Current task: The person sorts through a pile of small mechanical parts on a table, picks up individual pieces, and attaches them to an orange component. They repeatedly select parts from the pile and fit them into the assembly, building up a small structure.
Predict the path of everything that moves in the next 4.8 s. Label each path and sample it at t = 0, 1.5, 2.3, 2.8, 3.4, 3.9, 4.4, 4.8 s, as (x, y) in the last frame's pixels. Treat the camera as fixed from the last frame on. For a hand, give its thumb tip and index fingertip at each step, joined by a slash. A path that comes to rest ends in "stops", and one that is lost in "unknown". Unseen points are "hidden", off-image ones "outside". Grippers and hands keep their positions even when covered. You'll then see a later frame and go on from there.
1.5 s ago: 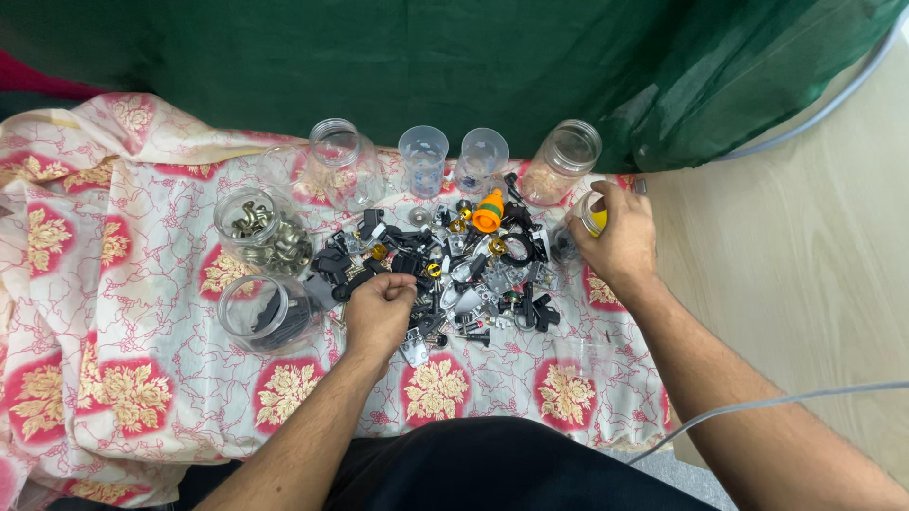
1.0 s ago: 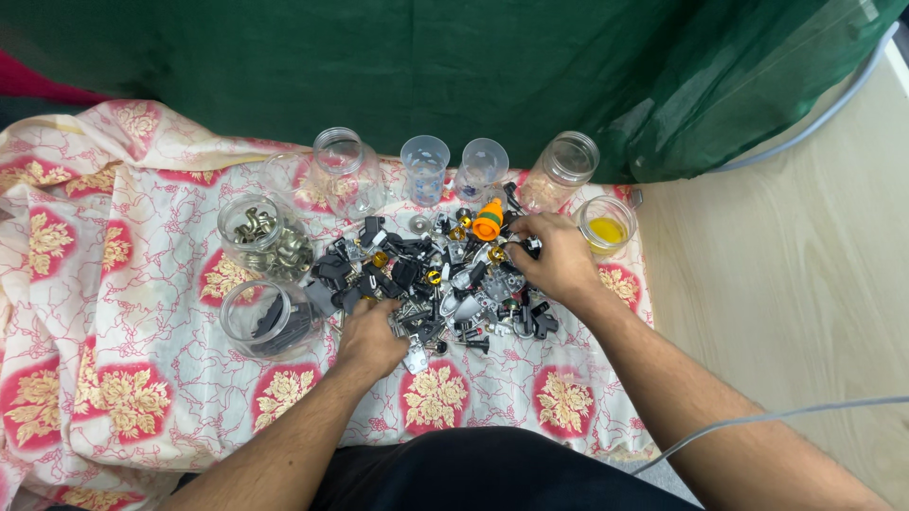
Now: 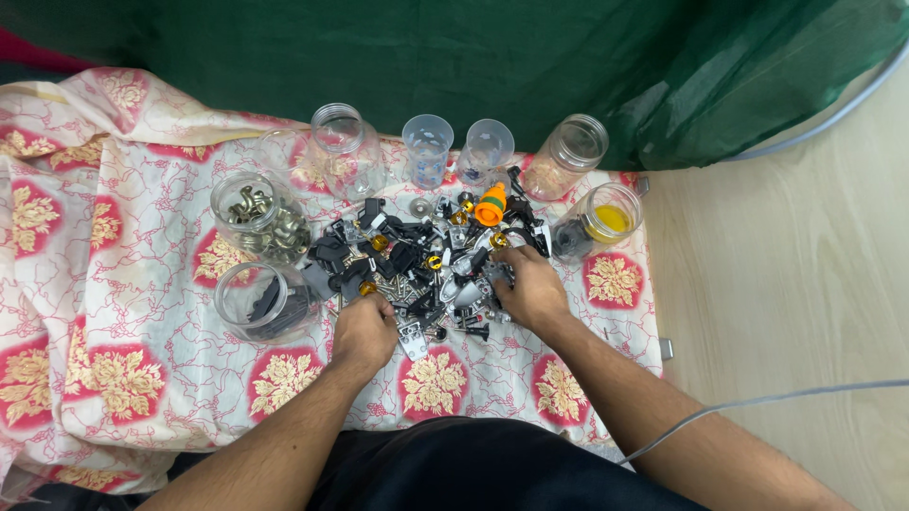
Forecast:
black wall plug with screw: hidden (467, 244) (474, 235) (466, 240) (480, 226) (486, 224) (480, 239) (568, 208)
left hand: (387, 317)/(389, 317) (410, 289)/(409, 282) (457, 242)/(464, 242) (457, 252)/(470, 247) (469, 241)/(465, 229) (477, 241)/(474, 220) (467, 255)/(464, 236) (453, 248)/(456, 239)
right hand: (499, 281)/(498, 259) (471, 254)/(465, 239) (500, 231)/(479, 225) (478, 248)/(467, 235) (491, 229)/(484, 225) (499, 226)/(496, 204) (494, 239)/(497, 222) (573, 210)/(591, 203)

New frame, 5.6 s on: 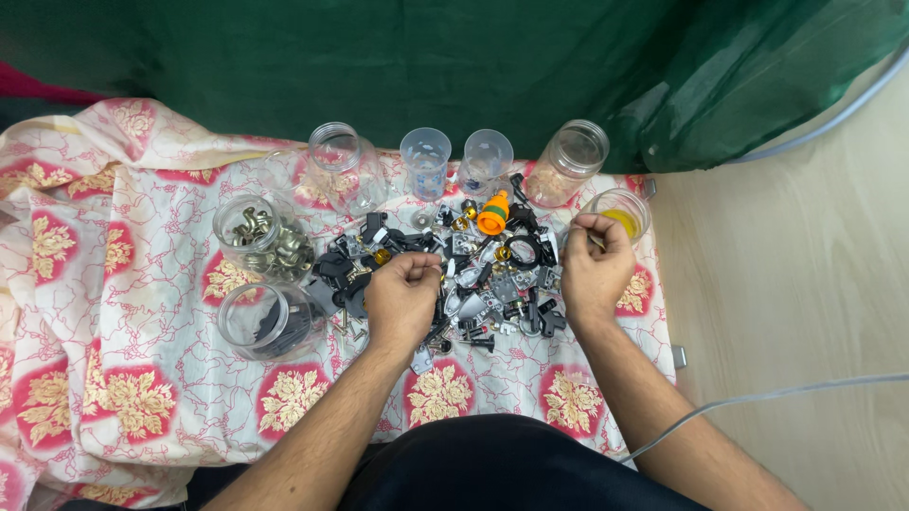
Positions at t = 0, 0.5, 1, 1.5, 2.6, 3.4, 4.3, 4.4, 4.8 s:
black wall plug with screw: hidden hidden hidden hidden hidden (485, 248) (459, 248) (461, 249) (471, 252)
left hand: (433, 270)/(438, 262) (415, 274)/(417, 266) (413, 273)/(416, 267) (412, 275)/(414, 270) (410, 291)/(413, 283) (421, 290)/(421, 282) (438, 252)/(438, 239) (439, 253)/(442, 241) (448, 253)/(448, 241)
right hand: (576, 221)/(578, 219) (513, 247)/(516, 241) (475, 260)/(480, 242) (478, 261)/(481, 229) (482, 275)/(490, 259) (482, 251)/(485, 242) (484, 247)/(472, 235) (482, 253)/(473, 232) (486, 259)/(482, 235)

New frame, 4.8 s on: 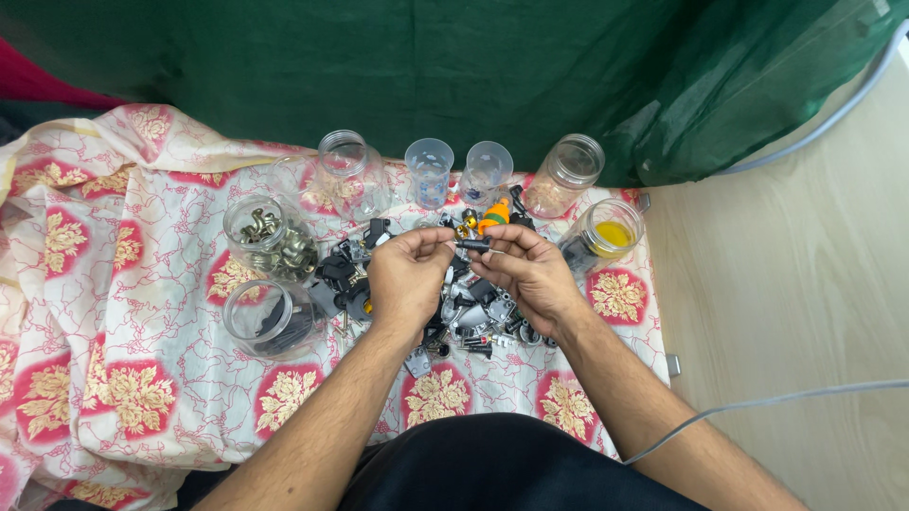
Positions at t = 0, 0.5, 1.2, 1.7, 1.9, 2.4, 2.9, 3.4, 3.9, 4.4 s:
black wall plug with screw: (474, 246) (538, 220) (632, 224) hidden hidden hidden hidden hidden hidden hidden
left hand: (452, 245)/(452, 234) (458, 251)/(456, 240) (454, 245)/(457, 237) (439, 253)/(440, 244) (435, 261)/(436, 255) (417, 290)/(398, 270) (420, 310)/(394, 282) (421, 290)/(416, 280) (427, 287)/(423, 277) (441, 285)/(438, 273)
right hand: (488, 253)/(485, 230) (534, 226)/(541, 218) (620, 212)/(628, 214) (569, 230)/(576, 227) (556, 237)/(561, 235) (482, 272)/(486, 265) (457, 312)/(465, 280) (463, 265)/(458, 247) (460, 276)/(460, 264) (463, 269)/(471, 255)

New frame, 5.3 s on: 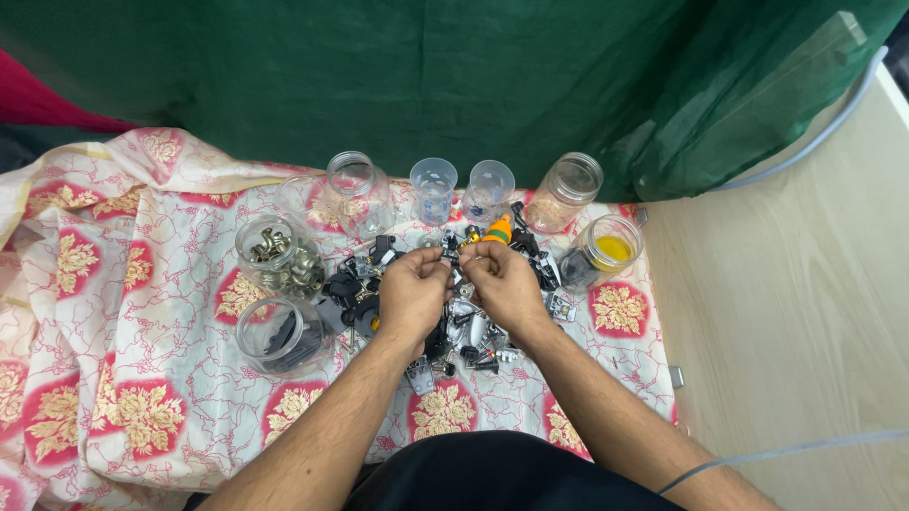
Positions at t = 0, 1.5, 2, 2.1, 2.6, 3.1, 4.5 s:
black wall plug with screw: (454, 258) (457, 266) (443, 269) (443, 270) (453, 262) (455, 262) (575, 233)
left hand: (446, 266)/(444, 252) (449, 274)/(456, 270) (435, 265)/(434, 255) (434, 266)/(434, 258) (423, 270)/(428, 277) (422, 267)/(433, 283) (433, 278)/(438, 299)
right hand: (464, 260)/(461, 257) (459, 266)/(457, 257) (443, 275)/(433, 265) (439, 283)/(431, 269) (453, 266)/(455, 251) (458, 259)/(452, 251) (578, 228)/(584, 228)

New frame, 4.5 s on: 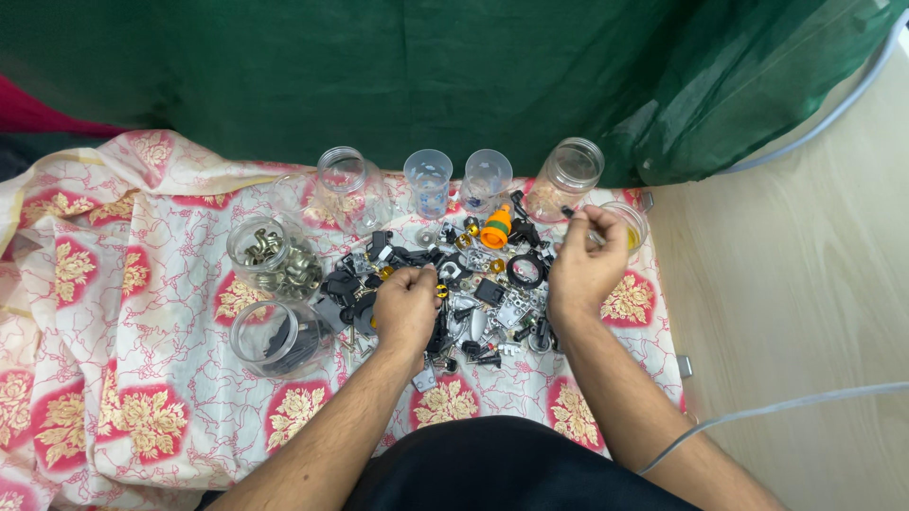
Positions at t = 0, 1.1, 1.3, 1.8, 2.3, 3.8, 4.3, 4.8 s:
black wall plug with screw: hidden hidden hidden hidden hidden (453, 272) (464, 269) (469, 256)
left hand: (430, 271)/(437, 291) (422, 280)/(421, 267) (424, 283)/(428, 254) (406, 297)/(419, 271) (414, 271)/(417, 260) (440, 278)/(447, 263) (453, 281)/(455, 266) (457, 262)/(460, 266)
right hand: (580, 214)/(585, 213) (496, 236)/(496, 234) (476, 244)/(475, 242) (466, 246)/(465, 243) (469, 253)/(468, 250) (461, 268)/(458, 268) (478, 261)/(474, 259) (481, 247)/(474, 247)

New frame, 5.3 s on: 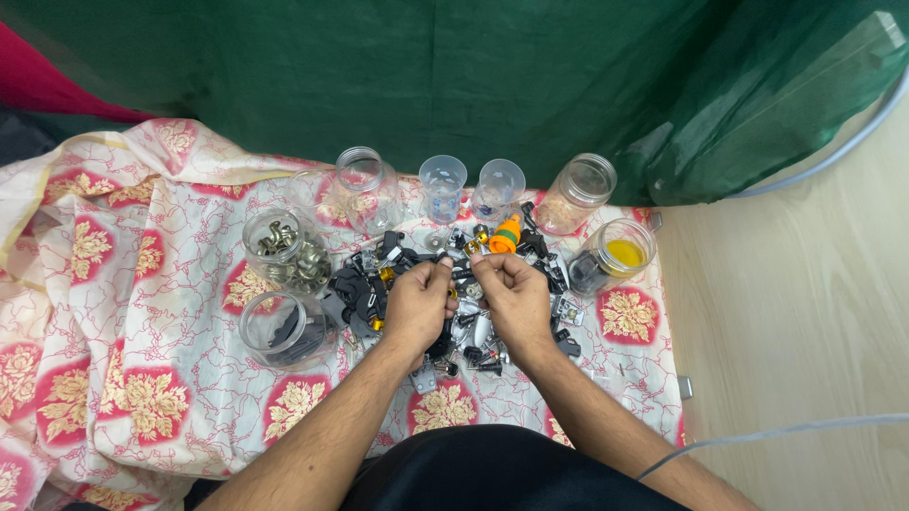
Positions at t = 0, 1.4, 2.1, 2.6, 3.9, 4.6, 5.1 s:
black wall plug with screw: (463, 265) (512, 245) (625, 246) hidden hidden hidden hidden
left hand: (449, 261)/(455, 289) (441, 270)/(449, 303) (439, 279)/(452, 308) (412, 310)/(415, 308) (411, 302)/(414, 286) (430, 323)/(425, 281) (415, 315)/(418, 298)
right hand: (478, 261)/(473, 270) (526, 253)/(522, 254) (648, 239)/(643, 242) (530, 259)/(529, 258) (487, 254)/(485, 253) (492, 272)/(489, 269) (496, 279)/(492, 275)

